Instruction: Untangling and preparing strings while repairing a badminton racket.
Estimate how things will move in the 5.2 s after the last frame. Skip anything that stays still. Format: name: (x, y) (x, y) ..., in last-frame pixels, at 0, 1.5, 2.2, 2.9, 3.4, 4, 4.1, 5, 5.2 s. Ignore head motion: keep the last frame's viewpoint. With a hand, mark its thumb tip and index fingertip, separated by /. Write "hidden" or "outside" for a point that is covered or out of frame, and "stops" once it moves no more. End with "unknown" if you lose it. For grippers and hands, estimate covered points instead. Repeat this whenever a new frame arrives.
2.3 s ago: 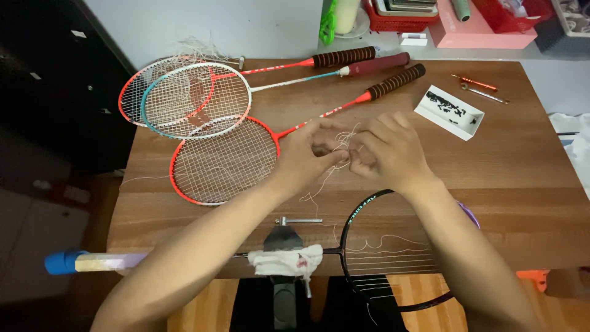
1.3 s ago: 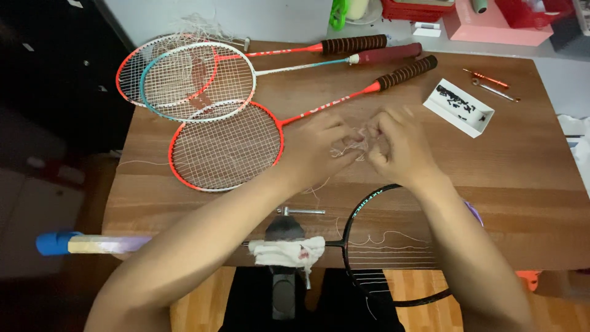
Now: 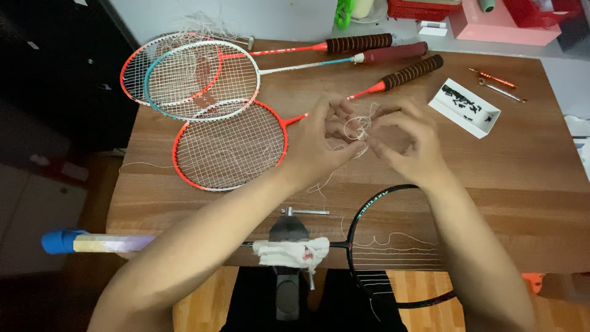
tangled white racket string: (359, 131) (370, 148) (366, 146) (279, 92) (327, 137) (353, 142) (359, 136) (368, 133) (356, 153)
left hand: (362, 142)/(348, 108) (372, 151)/(368, 129) (364, 149)/(361, 144) (265, 86)/(254, 94) (323, 113)/(322, 118) (335, 142)/(333, 136) (333, 142)/(308, 141) (349, 132)/(348, 126) (356, 135)/(350, 132)
right hand: (372, 138)/(370, 129) (373, 131)/(374, 130) (452, 85)/(435, 96) (511, 87)/(506, 89) (423, 100)/(436, 110) (375, 138)/(380, 133) (426, 117)/(424, 117) (455, 82)/(434, 70) (358, 135)/(352, 135)

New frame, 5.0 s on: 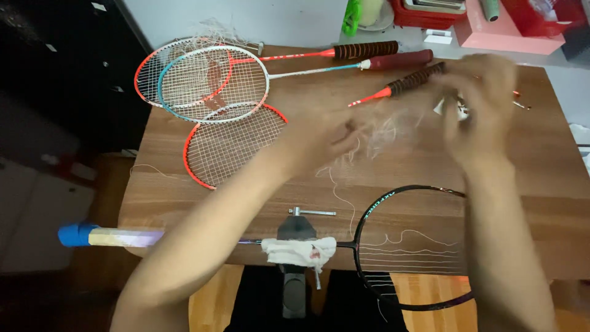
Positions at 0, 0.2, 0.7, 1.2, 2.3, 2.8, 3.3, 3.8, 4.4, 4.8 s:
tangled white racket string: (373, 138) (362, 157) (367, 151) (364, 143) (346, 134) (338, 161) (343, 158) (363, 170) (365, 142) (365, 143)
left hand: (355, 137)/(354, 132) (362, 140)/(356, 137) (358, 141)/(349, 138) (367, 142)/(362, 143) (338, 115)/(336, 117) (329, 152)/(317, 148) (339, 147)/(333, 143) (364, 149)/(364, 140) (367, 133)/(366, 117) (369, 131)/(366, 115)
right hand: (456, 90)/(436, 78) (364, 140)/(359, 139) (368, 142)/(376, 137) (383, 136)/(403, 150) (546, 71)/(543, 84) (566, 58)/(564, 76) (460, 109)/(455, 118) (441, 105)/(433, 94) (371, 136)/(376, 136) (374, 132)/(388, 146)

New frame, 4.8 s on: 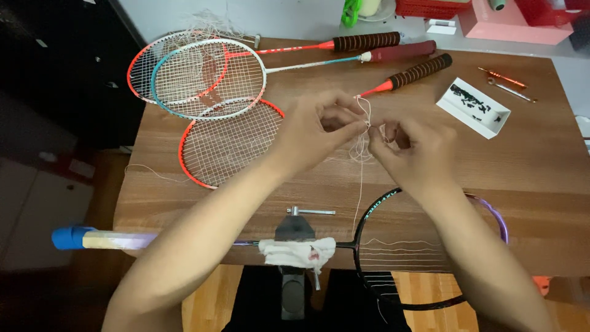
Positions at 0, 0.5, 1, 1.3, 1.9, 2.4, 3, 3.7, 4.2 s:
tangled white racket string: (363, 140) (359, 127) (354, 116) (326, 98) (239, 80) (234, 79) (301, 136) (327, 157) (324, 155)
left hand: (367, 128)/(364, 111) (355, 110)/(348, 100) (339, 91)/(333, 84) (313, 66)/(312, 59) (215, 50)/(214, 40) (205, 55)/(205, 46) (288, 84)/(285, 75) (306, 100)/(300, 88) (305, 105)/(300, 95)
right hand: (374, 128)/(387, 143) (379, 127)/(383, 136) (409, 135)/(413, 141) (474, 125)/(466, 127) unknown

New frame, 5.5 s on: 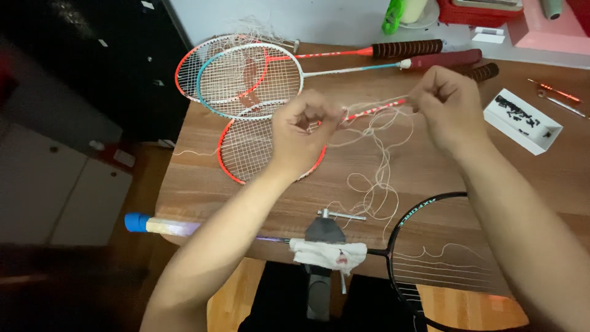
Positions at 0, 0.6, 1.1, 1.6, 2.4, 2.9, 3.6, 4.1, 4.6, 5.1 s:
tangled white racket string: (376, 152) (365, 137) (380, 165) (365, 170) (365, 177) (366, 176) (362, 180) (364, 183) (363, 180) (362, 190)
left hand: (342, 114)/(335, 114) (298, 102)/(305, 95) (324, 107)/(326, 104) (359, 130)/(360, 124) (369, 136)/(374, 130) (365, 140)/(367, 136) (371, 146)/(372, 138) (367, 147)/(363, 146) (373, 149)/(372, 136) (369, 163)/(367, 160)
right hand: (414, 98)/(414, 103) outside (589, 130)/(582, 130) (477, 137)/(465, 131) (375, 140)/(375, 134) (376, 144)/(371, 140) (378, 145)/(381, 143) (382, 149)/(383, 150) (381, 146)/(383, 144) (378, 154)/(379, 154)

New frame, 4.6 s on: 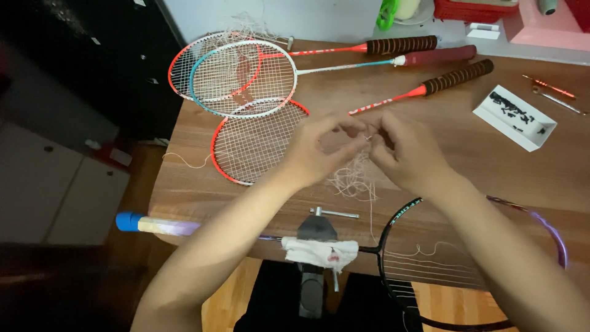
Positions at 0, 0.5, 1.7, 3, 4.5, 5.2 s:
tangled white racket string: (356, 175) (355, 185) (361, 176) (359, 170) (358, 162) (357, 164)
left hand: (365, 143)/(364, 130) (362, 158)/(360, 155) (360, 145)/(361, 144) (352, 139)/(356, 137) (344, 131)/(350, 137) (361, 137)/(364, 126)
right hand: (375, 141)/(377, 138) (372, 149)/(372, 149) (363, 146)/(369, 143) (406, 121)/(402, 139) (447, 88)/(467, 85) (372, 133)/(375, 128)

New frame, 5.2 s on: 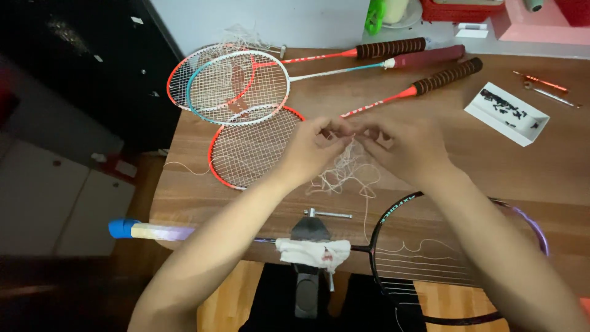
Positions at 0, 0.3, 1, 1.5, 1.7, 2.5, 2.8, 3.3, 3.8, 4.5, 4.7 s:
tangled white racket string: (346, 168) (344, 167) (355, 163) (352, 165) (354, 168) (380, 144) (383, 153) (367, 155) (364, 154) stops
left hand: (349, 142)/(351, 131) (355, 142)/(349, 123) (355, 140)/(356, 126) (353, 147)/(354, 136) (353, 148)/(355, 138) (322, 117)/(330, 114) (331, 117)/(339, 114) (362, 144)/(364, 123) (356, 144)/(358, 132) (354, 142)/(353, 135) (354, 138)/(352, 133)
right hand: (358, 137)/(359, 132) (363, 136)/(369, 142) (380, 133)/(376, 139) (368, 142)/(366, 148) (370, 136)/(367, 144) (405, 108)/(398, 112) (387, 114)/(388, 110) (364, 130)/(368, 115) (365, 135)/(367, 126) (375, 131)/(375, 122) (372, 131)/(374, 122)

